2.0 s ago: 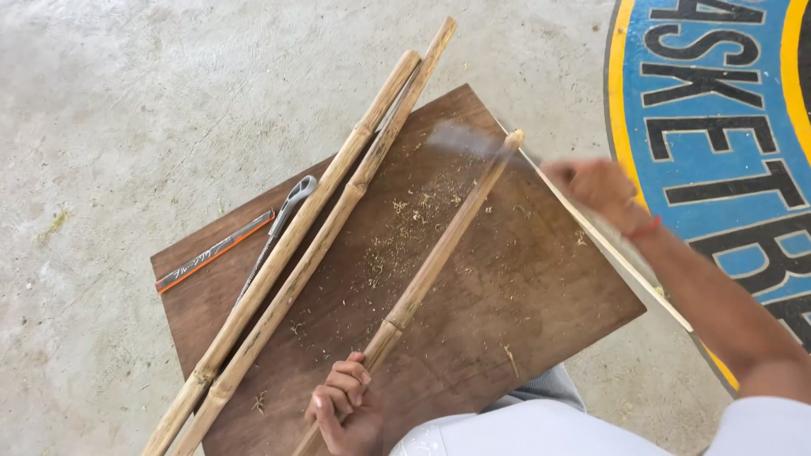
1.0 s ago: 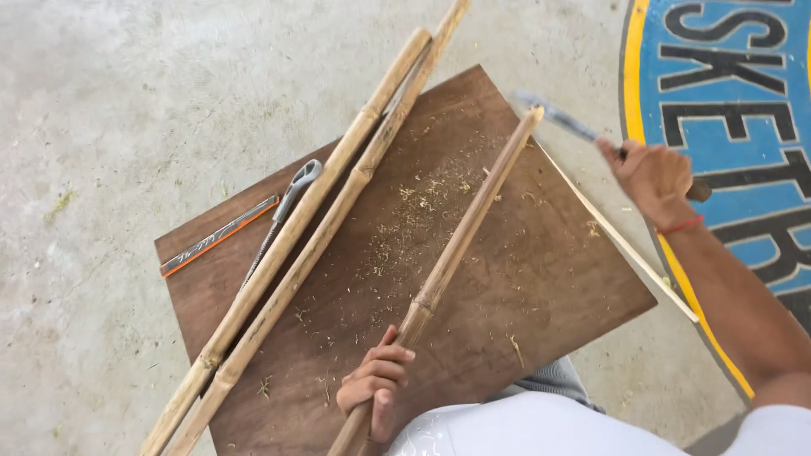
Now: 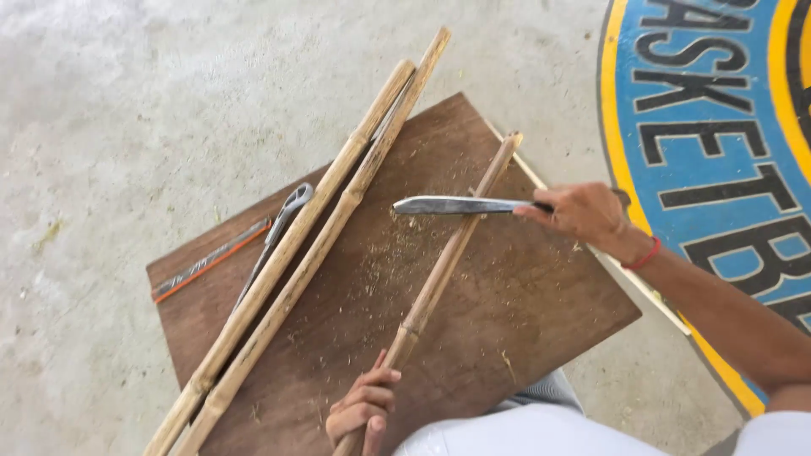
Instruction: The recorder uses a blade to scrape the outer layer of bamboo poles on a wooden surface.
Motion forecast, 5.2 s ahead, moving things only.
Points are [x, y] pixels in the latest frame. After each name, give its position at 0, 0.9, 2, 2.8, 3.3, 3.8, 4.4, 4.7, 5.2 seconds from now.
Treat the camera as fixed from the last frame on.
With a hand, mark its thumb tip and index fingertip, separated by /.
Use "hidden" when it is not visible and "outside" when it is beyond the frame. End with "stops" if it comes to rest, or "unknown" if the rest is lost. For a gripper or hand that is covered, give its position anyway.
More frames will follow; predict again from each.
bamboo pole: [414, 323] [402, 315] [383, 314] [385, 311] [393, 313] [392, 315] [392, 315] [382, 320] [378, 323]
machete: [504, 206] [516, 188] [525, 161] [498, 206] [521, 171] [538, 156] [583, 162] [573, 153] [524, 191]
left hand: [382, 416]/[389, 422] [337, 409]/[359, 417] [289, 380]/[314, 391] [292, 380]/[318, 390] [309, 371]/[332, 380] [303, 375]/[329, 386] [292, 383]/[318, 391] [290, 382]/[316, 391] [292, 383]/[310, 392]
right hand: [526, 210]/[556, 210] [525, 198]/[557, 205] [536, 179]/[570, 191] [521, 203]/[541, 200] [526, 191]/[552, 199] [541, 186]/[572, 188] [584, 168]/[619, 188] [576, 164]/[605, 188] [539, 203]/[563, 203]

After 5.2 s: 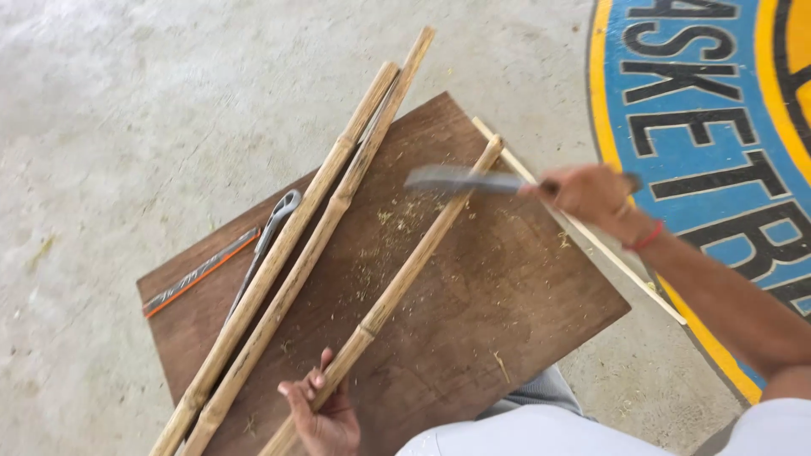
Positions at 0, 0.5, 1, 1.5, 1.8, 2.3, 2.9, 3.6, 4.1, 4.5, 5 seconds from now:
bamboo pole: [374, 322] [377, 328] [356, 314] [386, 303] [363, 298] [348, 314] [374, 304] [366, 311] [350, 310] [330, 311] [348, 313]
machete: [517, 185] [568, 145] [529, 177] [537, 187] [510, 191] [507, 185] [537, 164] [506, 193] [508, 198] [528, 182] [540, 168]
left hand: [289, 384]/[307, 392] [283, 392]/[310, 395] [288, 362]/[338, 360] [416, 296]/[395, 289] [360, 318]/[349, 312] [344, 343]/[323, 327] [412, 274]/[387, 289] [412, 275]/[381, 289] [409, 271]/[378, 285] [411, 269]/[383, 278] [409, 275]/[394, 252]
right hand: [532, 197]/[556, 197] [578, 155]/[600, 185] [538, 186]/[579, 203] [549, 198]/[578, 205] [534, 208]/[571, 196] [527, 202]/[569, 183] [548, 175]/[579, 197] [521, 206]/[550, 210] [524, 210]/[541, 208] [537, 190]/[571, 205] [552, 182]/[569, 199]

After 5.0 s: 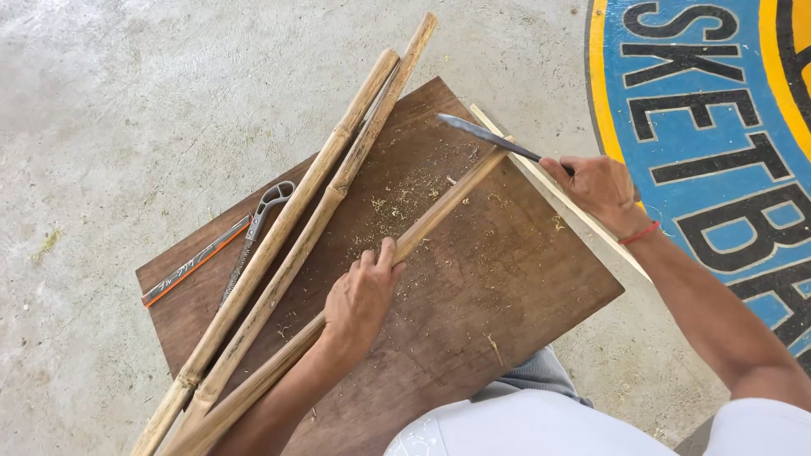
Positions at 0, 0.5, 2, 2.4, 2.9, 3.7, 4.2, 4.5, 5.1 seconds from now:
bamboo pole: [340, 305] [341, 302] [316, 296] [322, 298] [325, 304] [340, 311] [335, 308] [346, 305] [345, 298]
machete: [530, 155] [506, 178] [528, 147] [539, 151] [528, 162] [512, 145] [548, 151] [513, 156] [528, 150]
left hand: [400, 266]/[385, 243] [401, 263]/[386, 241] [405, 241]/[388, 227] [409, 242]/[389, 226] [405, 250]/[388, 227] [392, 270]/[390, 231] [399, 269]/[388, 234] [402, 263]/[388, 237] [401, 260]/[388, 246]
right hand: [541, 169]/[560, 185] [521, 193]/[553, 202] [540, 160]/[560, 190] [539, 161]/[552, 178] [540, 175]/[545, 178] [529, 159]/[545, 180] [553, 164]/[571, 190] [536, 162]/[545, 174] [537, 160]/[550, 176]

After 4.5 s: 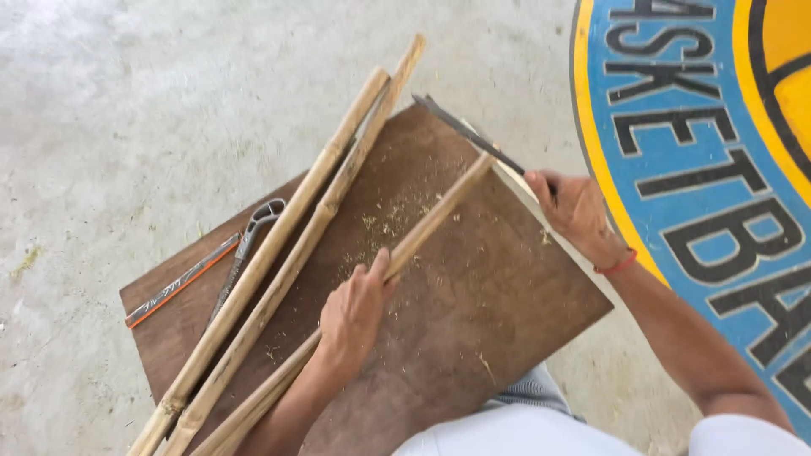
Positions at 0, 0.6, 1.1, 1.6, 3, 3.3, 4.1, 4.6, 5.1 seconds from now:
bamboo pole: [340, 317] [338, 308] [341, 313] [344, 313] [351, 303] [353, 307] [360, 317] [354, 322] [353, 325]
machete: [509, 163] [524, 157] [547, 143] [507, 142] [518, 134] [538, 128] [510, 159] [506, 163] [490, 203]
left hand: [397, 273]/[383, 246] [396, 269]/[382, 254] [392, 278]/[377, 255] [397, 275]/[380, 262] [399, 272]/[387, 251] [401, 275]/[388, 250] [407, 282]/[393, 257] [403, 285]/[392, 266] [403, 284]/[392, 271]
right hand: [533, 170]/[541, 181] [533, 167]/[546, 184] [553, 157]/[574, 188] [521, 150]/[541, 172] [540, 146]/[558, 176] [550, 136]/[572, 167] [521, 184]/[546, 187] [517, 186]/[555, 197] [505, 208]/[528, 206]

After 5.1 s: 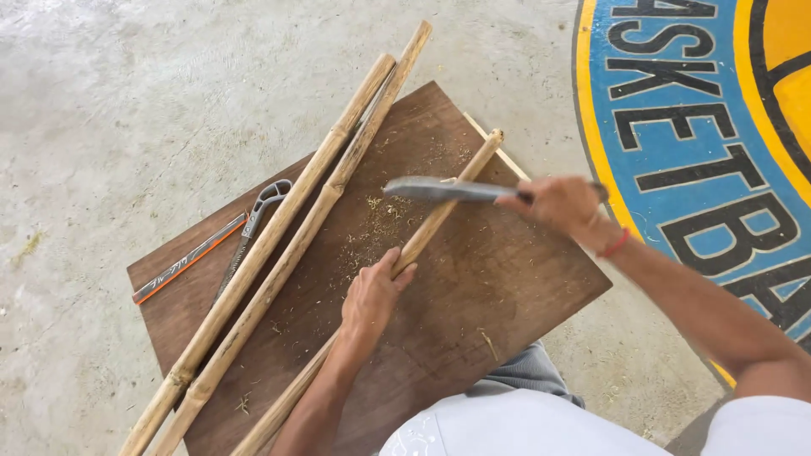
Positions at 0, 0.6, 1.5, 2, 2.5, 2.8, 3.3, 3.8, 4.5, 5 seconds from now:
machete: [494, 194] [513, 140] [505, 184] [546, 152] [535, 154] [507, 184] [511, 171] [525, 146] [511, 152] [519, 127]
left hand: [410, 269]/[399, 257] [407, 263]/[395, 255] [397, 280]/[393, 243] [395, 280]/[383, 242] [410, 274]/[401, 243] [409, 274]/[400, 240] stops
right hand: [509, 198]/[530, 198] [519, 154]/[552, 168] [514, 201]/[544, 205] [551, 154]/[581, 180] [546, 163]/[573, 195] [517, 193]/[550, 206] [521, 181]/[548, 189] [540, 146]/[550, 186] [524, 162]/[548, 195] [530, 142]/[550, 181]

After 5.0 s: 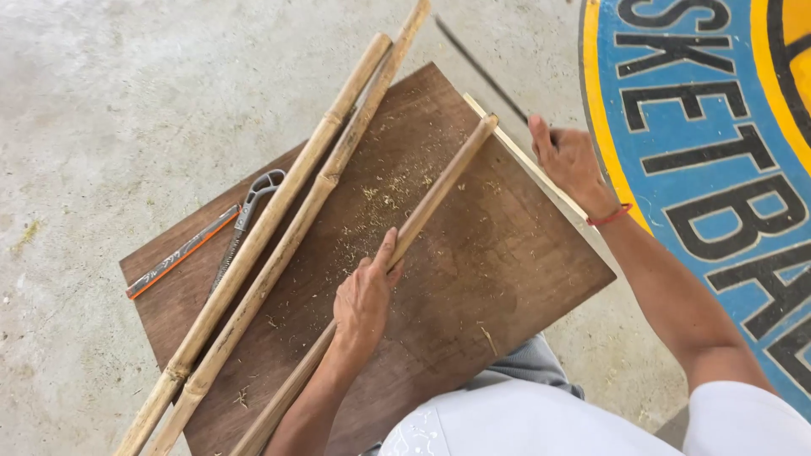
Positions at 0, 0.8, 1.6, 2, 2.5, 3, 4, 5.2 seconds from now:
bamboo pole: [359, 296] [363, 298] [356, 300] [357, 297] [362, 303] [330, 306] [275, 238] [351, 304]
machete: [521, 115] [516, 124] [516, 144] [520, 146] [552, 132] [541, 134] [421, 99] [533, 139]
left hand: [400, 269]/[391, 233] [402, 266]/[391, 235] [392, 277]/[387, 236] [391, 279]/[389, 234] [398, 283]/[395, 241] [362, 283]/[378, 238] [223, 286]/[170, 249] [225, 424]/[281, 420]
right hand: [532, 131]/[552, 172] [529, 129]/[549, 169] [527, 153]/[559, 176] [524, 161]/[559, 185] [557, 144]/[586, 174] [542, 154]/[581, 174] [442, 160]/[446, 144] [532, 157]/[542, 165]

